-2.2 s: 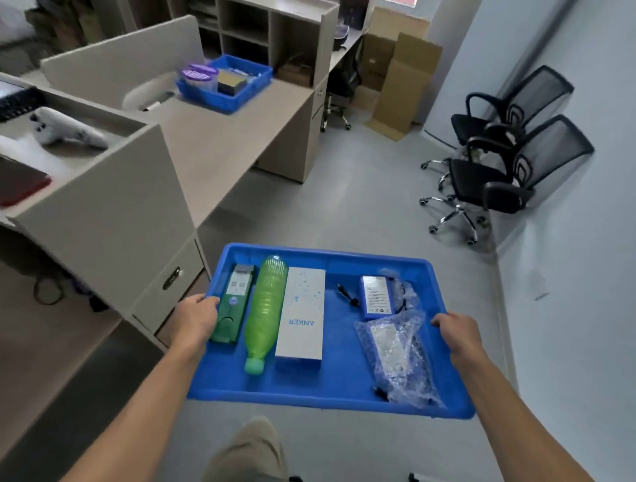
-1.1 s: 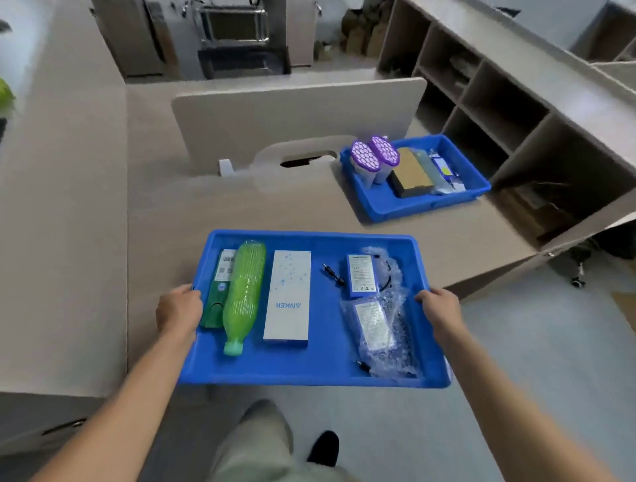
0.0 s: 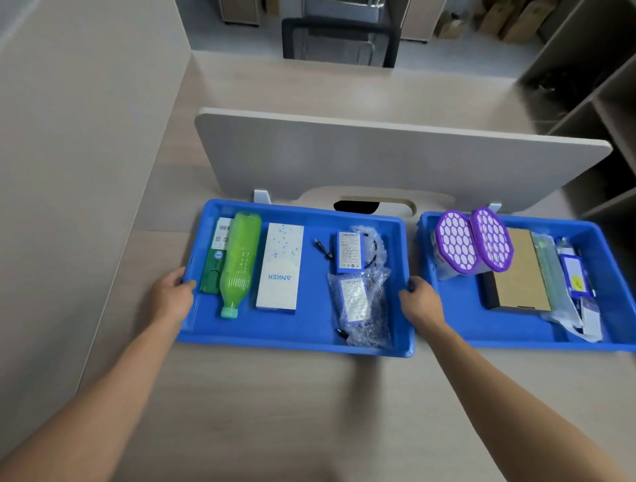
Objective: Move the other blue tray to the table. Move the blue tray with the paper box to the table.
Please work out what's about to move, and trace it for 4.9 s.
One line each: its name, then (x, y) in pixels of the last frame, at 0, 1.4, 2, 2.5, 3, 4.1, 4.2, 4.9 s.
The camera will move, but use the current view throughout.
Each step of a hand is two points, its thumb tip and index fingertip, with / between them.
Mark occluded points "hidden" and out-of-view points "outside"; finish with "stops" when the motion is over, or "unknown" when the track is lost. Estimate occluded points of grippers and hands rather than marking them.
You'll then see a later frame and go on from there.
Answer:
shallow blue tray with green bottle and white box: (300, 278) (305, 309) hidden hidden hidden hidden hidden hidden
left hand: (191, 282)/(196, 269) outside outside outside outside unknown
right hand: (407, 294)/(407, 294) outside outside outside outside outside outside unknown

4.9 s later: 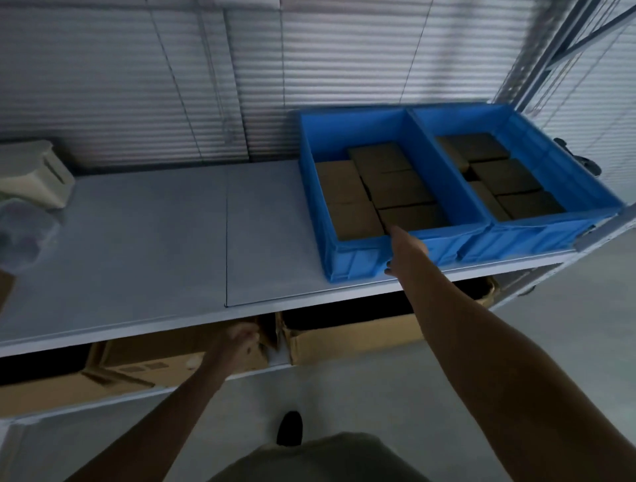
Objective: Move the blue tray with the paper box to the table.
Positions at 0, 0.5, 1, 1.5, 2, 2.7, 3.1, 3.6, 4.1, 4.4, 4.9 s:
blue crate of cardboard boxes: (386, 191) (375, 226) (389, 287) (470, 393) outside hidden hidden hidden hidden hidden hidden
left hand: (256, 337)/(257, 337) (276, 204)/(278, 198) (315, 214)/(302, 201) (402, 262)/(384, 258) outside unknown
right hand: (387, 221)/(391, 238) (405, 278)/(419, 286) (488, 368)/(491, 362) outside unknown

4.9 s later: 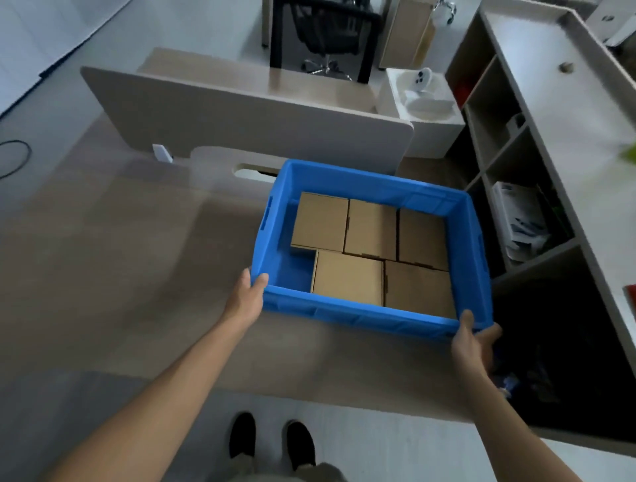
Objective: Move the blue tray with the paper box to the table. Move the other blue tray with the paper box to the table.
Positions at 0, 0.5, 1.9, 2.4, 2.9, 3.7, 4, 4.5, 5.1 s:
left hand: (265, 274)/(260, 273) outside outside unknown
right hand: (470, 312)/(488, 325) (233, 406)/(237, 405) outside outside outside outside outside outside outside

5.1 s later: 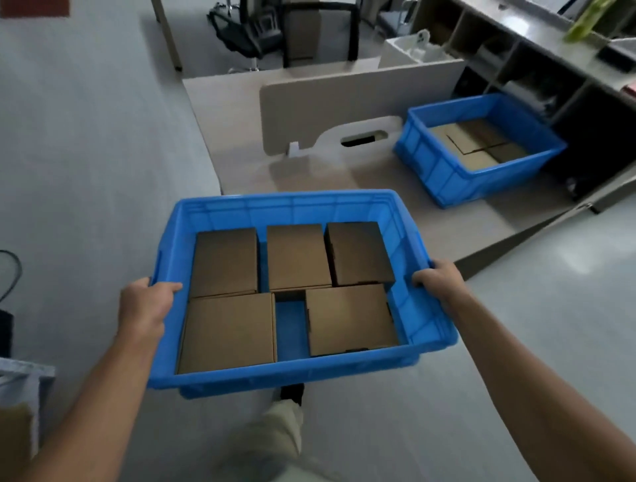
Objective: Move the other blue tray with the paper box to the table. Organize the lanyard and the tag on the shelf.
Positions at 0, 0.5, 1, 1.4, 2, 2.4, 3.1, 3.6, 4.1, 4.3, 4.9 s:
blue crate of cardboard boxes: (298, 290) (347, 210) (359, 172) (358, 178) (373, 163) (372, 159) (390, 159) (390, 159) hidden hidden hidden
left hand: (182, 283)/(173, 283) (267, 208)/(260, 210) (292, 184)/(281, 185) (322, 220)/(287, 215) (354, 212)/(294, 205) (351, 203)/(291, 194) (373, 327)/(358, 339) unknown
right hand: (413, 285)/(410, 275) (430, 210)/(430, 204) (431, 163)/(432, 153) (453, 154)/(450, 156) (436, 178)/(436, 154) (432, 174)/(430, 152) (403, 239)/(397, 241) (368, 453)/(379, 458) outside outside unknown

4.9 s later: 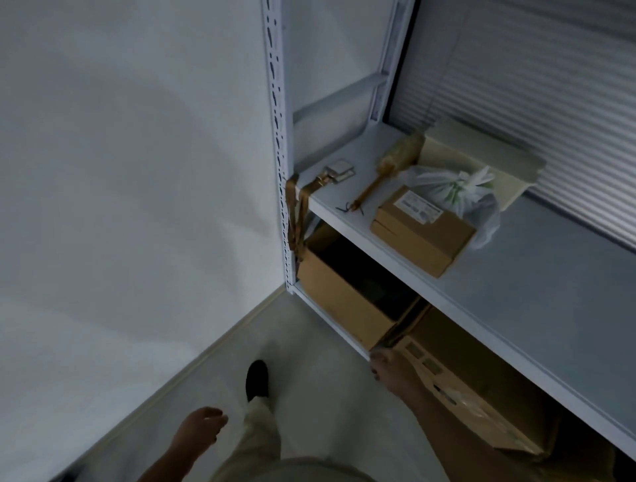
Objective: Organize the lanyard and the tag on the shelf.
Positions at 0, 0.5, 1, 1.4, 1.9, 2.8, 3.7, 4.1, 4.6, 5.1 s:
brown lanyards with ID tags: (313, 189) (313, 189) (314, 185) (317, 183) (302, 161) (339, 186) (314, 187) (313, 190) (318, 192) (313, 183)
left hand: (224, 426)/(220, 428) (271, 213)/(269, 214) (291, 197)/(290, 203) (279, 165)/(286, 169) (297, 118)/(304, 119) (316, 203)/(312, 211) (295, 199)/(297, 201) (305, 144)/(325, 150) (310, 187)/(321, 190) (315, 184)/(322, 184)
right hand: (371, 360)/(369, 362) (308, 200)/(309, 199) (314, 194)/(313, 179) (318, 197)/(319, 188) (316, 126)/(293, 142) (348, 179)/(347, 179) (318, 174)/(316, 175) (314, 185)/(314, 183) (323, 174)/(329, 160) (315, 162)/(324, 156)

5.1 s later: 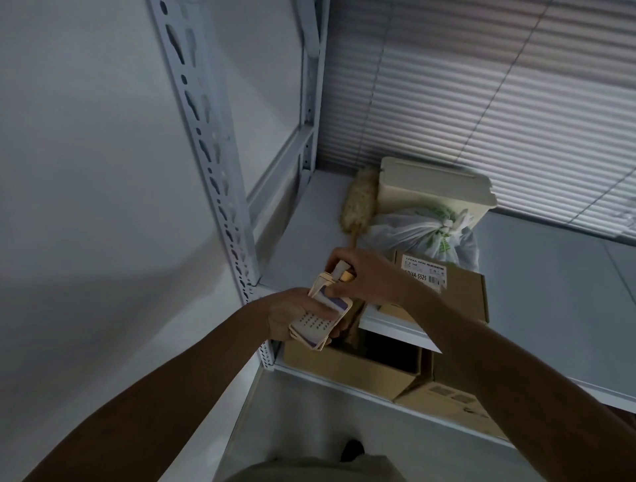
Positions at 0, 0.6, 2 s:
brown lanyards with ID tags: (326, 310) (356, 254) (331, 213)
left hand: (336, 318)/(344, 312) (337, 259)/(344, 247) (325, 196)/(315, 194)
right hand: (325, 290)/(329, 274) (367, 222)/(364, 223) (316, 254)/(322, 236)

